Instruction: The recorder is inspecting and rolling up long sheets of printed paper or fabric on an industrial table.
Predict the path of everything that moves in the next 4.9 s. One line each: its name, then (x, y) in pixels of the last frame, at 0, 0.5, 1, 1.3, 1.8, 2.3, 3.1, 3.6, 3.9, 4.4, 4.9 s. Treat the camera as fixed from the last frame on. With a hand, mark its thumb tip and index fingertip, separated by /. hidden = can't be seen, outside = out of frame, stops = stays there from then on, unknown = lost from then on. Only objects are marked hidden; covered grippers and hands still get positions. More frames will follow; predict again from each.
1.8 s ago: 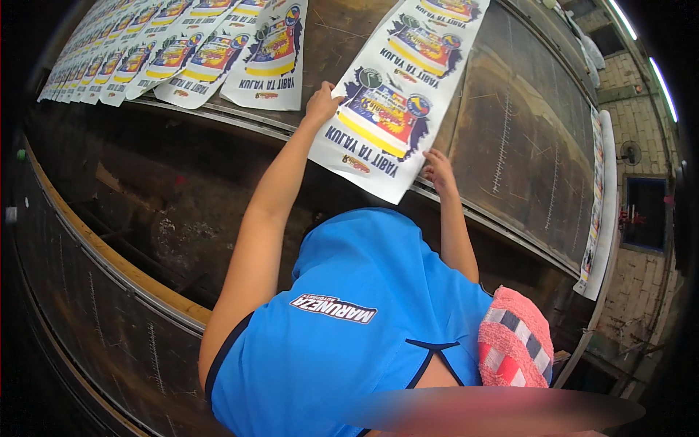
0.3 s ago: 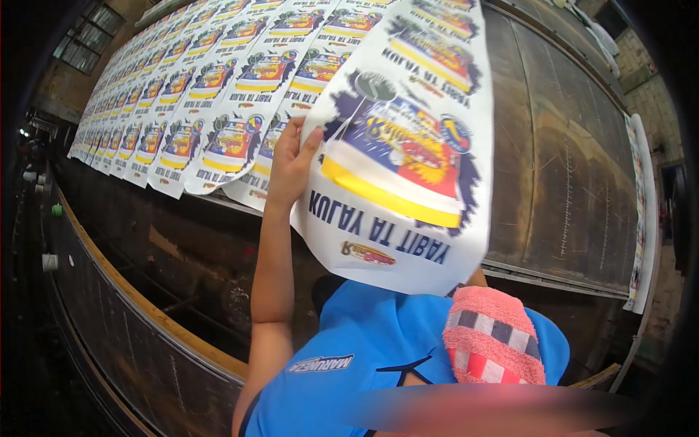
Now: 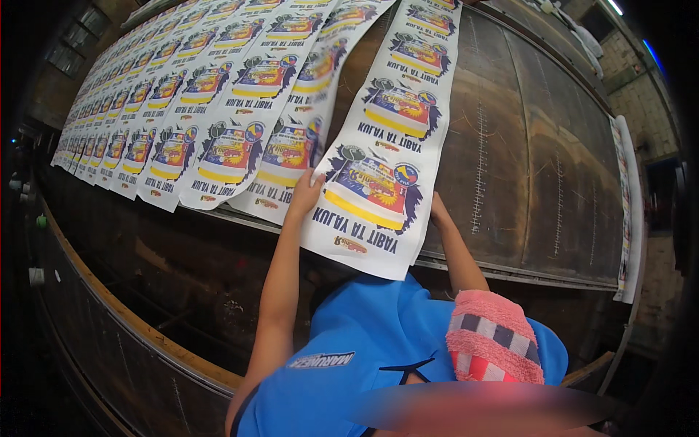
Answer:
stack of long printed sheets: (393, 126) (397, 127) (329, 109) (253, 100) (268, 92) (263, 87) (258, 93) (237, 87) (190, 99) (184, 119) (170, 119)
left hand: (325, 175)/(317, 171) (342, 188)/(335, 186) (262, 124)/(260, 107) (197, 131)/(196, 120) (202, 164)/(197, 158) (201, 136)/(200, 128) (203, 124)/(207, 122) (210, 142)/(220, 147) (178, 143)/(190, 148) (160, 167)/(161, 161) (160, 169)/(166, 162)
right hand: (415, 193)/(412, 191) (443, 203)/(432, 199) (413, 184)/(406, 175) (320, 164)/(320, 164) (285, 153)/(292, 152) (273, 157)/(282, 157) (257, 154)/(261, 153) (242, 119)/(246, 117) (192, 117)/(198, 114) (200, 167)/(204, 167) (171, 145)/(179, 140)

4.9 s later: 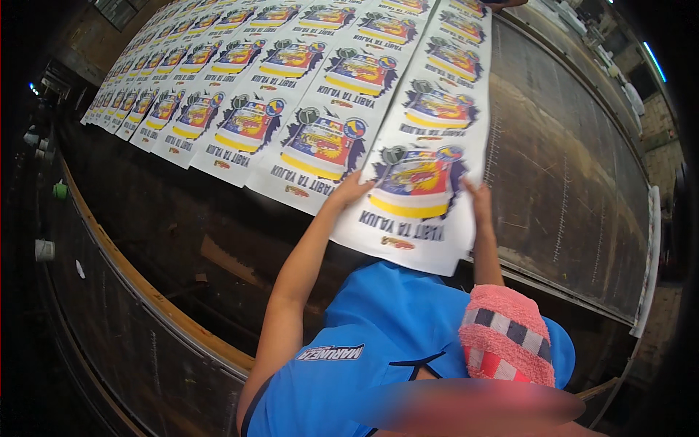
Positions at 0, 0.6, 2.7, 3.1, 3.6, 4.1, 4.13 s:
stack of long printed sheets: (431, 131) (368, 109) (260, 91) (272, 95) (196, 63) (201, 75) (209, 72)
long printed sheet: hidden hidden (242, 80) (242, 80) (248, 51) (212, 59) (212, 59)
left hand: (374, 183)/(372, 173) (303, 147)/(301, 141) (214, 131)/(218, 121) (195, 140)/(184, 129) (195, 139)/(188, 123) (173, 119)/(168, 108) (173, 119)/(166, 109)
right hand: (463, 179)/(462, 172) (392, 152)/(395, 146) (290, 145)/(295, 145) (275, 152)/(281, 149) (194, 73)/(206, 63) (203, 104)/(218, 97) (211, 109)/(226, 103)

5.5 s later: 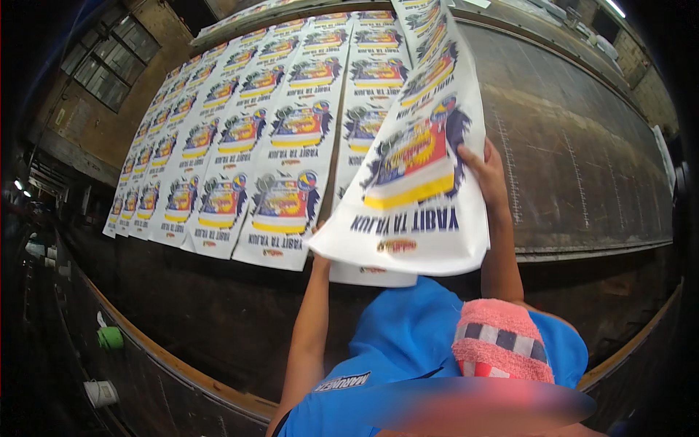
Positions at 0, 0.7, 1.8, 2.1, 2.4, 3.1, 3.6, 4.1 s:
stack of long printed sheets: (421, 137) (385, 131) (288, 145) (274, 147) (234, 158) (227, 158) (215, 157) (149, 156)
long printed sheet: hidden hidden (200, 145) (200, 145) (200, 145) (200, 145) (166, 144) (181, 147)
left hand: (339, 232)/(327, 222) (355, 225)/(352, 218) (266, 217)/(259, 211) (265, 215)/(266, 210) (227, 210)/(236, 204) (200, 226)/(198, 217) (152, 192)/(150, 185) (166, 217)/(161, 208)
right hand: (460, 150)/(458, 133) (434, 231)/(433, 226) (323, 222)/(326, 219) (303, 194)/(309, 189) (241, 187)/(251, 179) (259, 229)/(264, 227) (228, 211)/(234, 204) (149, 168)/(156, 158)

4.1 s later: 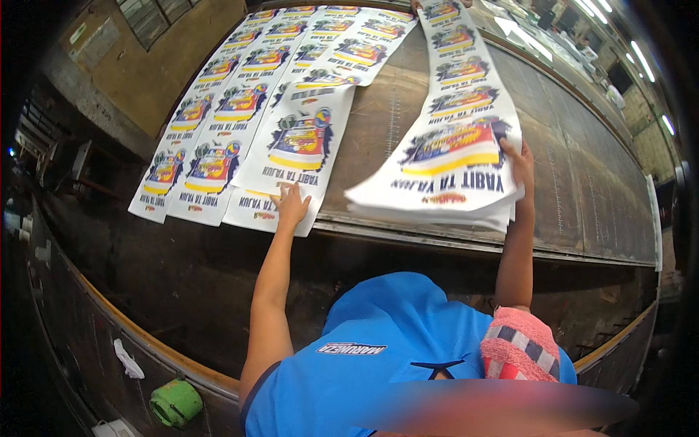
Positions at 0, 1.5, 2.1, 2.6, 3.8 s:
stack of long printed sheets: (459, 115) (321, 124) (303, 123) (259, 103) (235, 120)
long printed sheet: (317, 104) (280, 106) hidden hidden hidden
left hand: (309, 198)/(294, 182) (198, 190)/(178, 182) (203, 188)/(185, 177) unknown
right hand: (501, 142)/(500, 133) (335, 205)/(341, 205) (323, 195)/(346, 205) (278, 145)/(287, 140) (252, 193)/(262, 189)

